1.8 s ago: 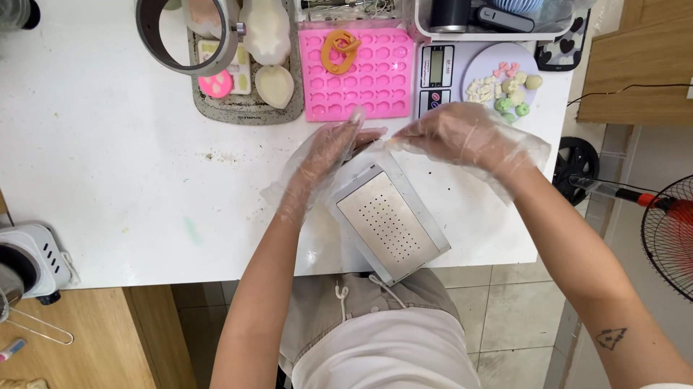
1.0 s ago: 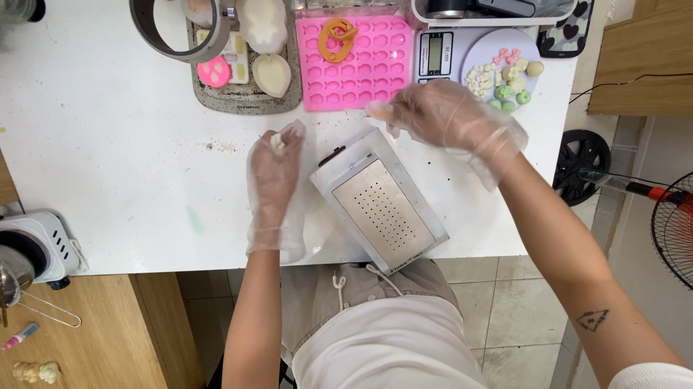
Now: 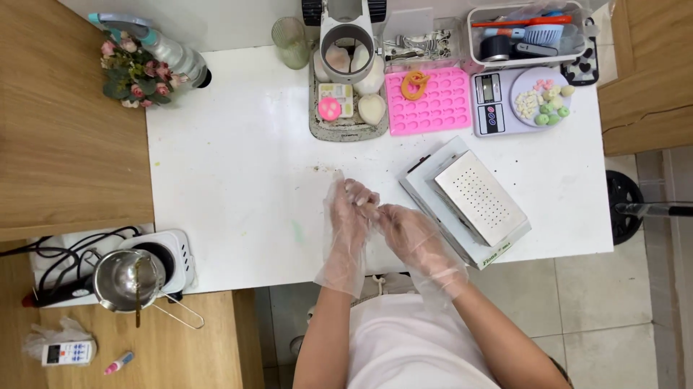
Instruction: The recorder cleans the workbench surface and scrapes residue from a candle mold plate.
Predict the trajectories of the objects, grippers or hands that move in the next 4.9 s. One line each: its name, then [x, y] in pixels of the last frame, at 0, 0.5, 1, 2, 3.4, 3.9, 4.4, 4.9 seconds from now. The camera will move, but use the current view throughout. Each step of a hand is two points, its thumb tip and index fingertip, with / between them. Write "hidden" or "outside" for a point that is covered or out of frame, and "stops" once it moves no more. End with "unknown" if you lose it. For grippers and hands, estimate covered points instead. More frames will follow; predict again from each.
grey metal machine with perforated top: [471, 202] [471, 202] [451, 214] [542, 201] [515, 205] [507, 224] stops
yellow-handled craft scraper: [477, 192] [538, 232] [517, 245] [620, 215] hidden hidden hidden [180, 360]
stained crumpled tissue: [363, 200] hidden hidden hidden hidden hidden hidden [216, 340]
left hand: [338, 176]/[348, 189] [330, 162]/[340, 170] [411, 158]/[395, 172] [486, 147]/[465, 163] [486, 175]/[480, 179] [425, 168]/[422, 179] [308, 249]/[324, 269] [196, 324]/[216, 311]
right hand: [380, 214]/[380, 218] [524, 226]/[512, 240] [503, 238]/[483, 238] [606, 209]/[569, 226] unknown

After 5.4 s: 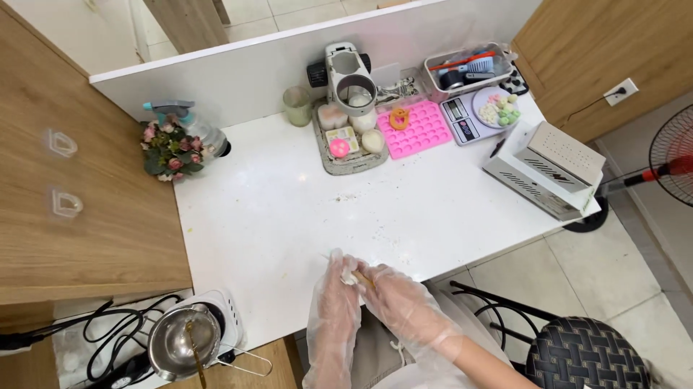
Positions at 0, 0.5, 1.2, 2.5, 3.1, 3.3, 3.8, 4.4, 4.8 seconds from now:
yellow-handled craft scraper: [365, 280] [358, 273] hidden [325, 284] stops
stained crumpled tissue: [349, 277] [341, 270] [323, 302] outside outside outside [253, 360] [253, 284] [296, 211]
left hand: [332, 257]/[350, 264] [319, 263]/[338, 262] [292, 300]/[314, 301] outside outside outside [235, 380]/[241, 365] [208, 309]/[218, 299] [117, 340]/[132, 339]
right hand: [364, 287]/[363, 277] [358, 295]/[362, 268] [343, 295]/[339, 282] [334, 255]/[342, 245] [290, 345]/[290, 312] outside/[263, 364] [276, 353]/[273, 336] [287, 274]/[282, 264] [305, 214]/[304, 207]

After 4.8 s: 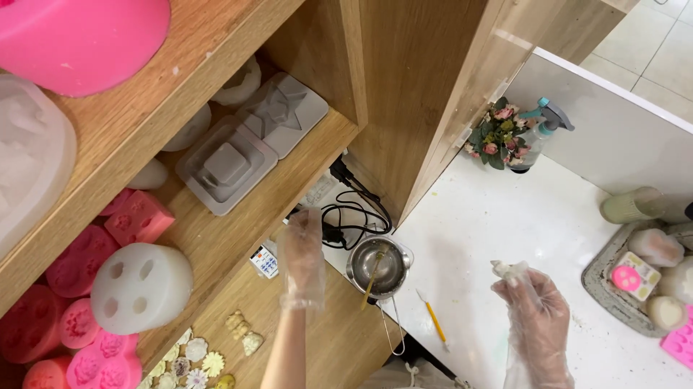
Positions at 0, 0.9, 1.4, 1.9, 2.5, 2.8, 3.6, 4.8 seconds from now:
stained crumpled tissue: [507, 270] [431, 258] [384, 251] [366, 253] hidden hidden hidden hidden
small clear plastic bag: [318, 192] [322, 216] [325, 234] [353, 264] [353, 261] [348, 263] [328, 213] [325, 157]
left hand: [321, 211]/[322, 215] [295, 180]/[291, 179] [323, 241]/[321, 254] [337, 265]/[336, 278] [335, 268]/[346, 261] [327, 267]/[338, 256] [321, 179]/[319, 177] [313, 304]/[318, 310]

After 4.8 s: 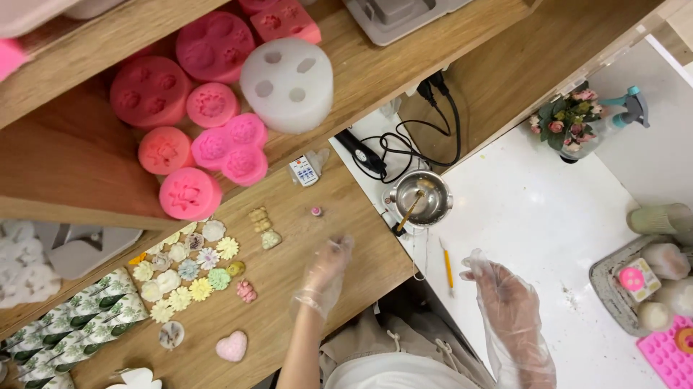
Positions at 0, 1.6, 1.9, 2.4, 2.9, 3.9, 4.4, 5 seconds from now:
clean white tissue sheet: hidden hidden outside outside outside outside [623, 370] [690, 191]
right hand: [476, 270]/[470, 263] [433, 334]/[428, 320] [395, 335]/[387, 321] [294, 347]/[286, 335] [185, 356]/[200, 343] outside/[479, 387] [519, 355]/[510, 339] [596, 221]/[602, 208]

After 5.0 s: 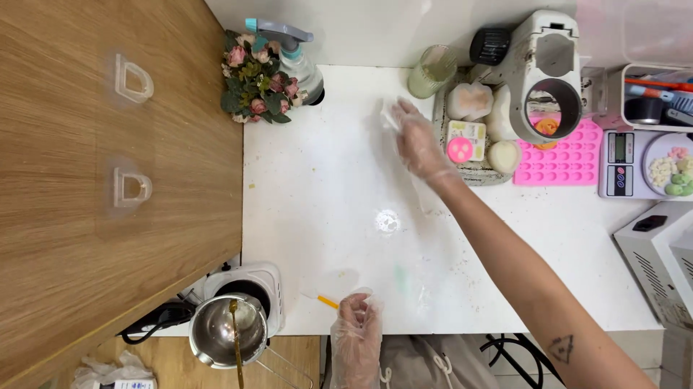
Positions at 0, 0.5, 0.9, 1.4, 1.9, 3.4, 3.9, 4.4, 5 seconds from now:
yellow-handled craft scraper: [328, 301] [328, 301] [328, 301] [328, 301] [328, 301] hidden hidden [507, 196] [521, 170]
clean white tissue sheet: [392, 115] [323, 258] [351, 309] [434, 376] outside [405, 314] [413, 312] [428, 312] [465, 309]
left hand: [377, 302]/[370, 297] [331, 281]/[339, 276] [345, 316]/[331, 298] [426, 364]/[412, 355] [424, 382]/[409, 379] [405, 318]/[390, 317] [413, 313]/[395, 312] [416, 316]/[393, 306] [446, 313]/[426, 310]
right hand: [400, 125]/[394, 103] [357, 304]/[335, 287] [394, 279]/[404, 245] [377, 269]/[426, 223] [361, 316]/[366, 278] [423, 186]/[437, 153] [432, 192]/[437, 158] [501, 210]/[500, 201] [519, 187]/[512, 178]

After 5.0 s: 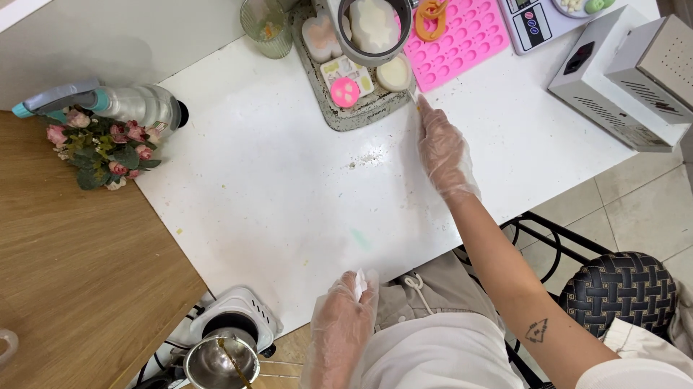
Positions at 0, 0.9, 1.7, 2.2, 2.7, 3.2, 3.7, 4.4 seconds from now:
yellow-handled craft scraper: [417, 97] [388, 116] [372, 107] [364, 114] [362, 118] [378, 113] [386, 103] [387, 109]
clean white tissue sheet: [361, 284] [357, 281] [354, 282] [343, 275] [345, 275] [345, 276] [345, 277] [344, 281]
left hand: [369, 281]/[356, 282] [357, 294]/[349, 282] [362, 281]/[351, 284] [353, 278]/[340, 275] [354, 279]/[340, 282] stops
right hand: [426, 114]/[419, 105] [404, 131]/[395, 113] [390, 131]/[376, 112] [391, 140]/[376, 115] [390, 136]/[378, 115] [398, 133]/[387, 116] [405, 121]/[399, 107] [398, 122]/[409, 127]

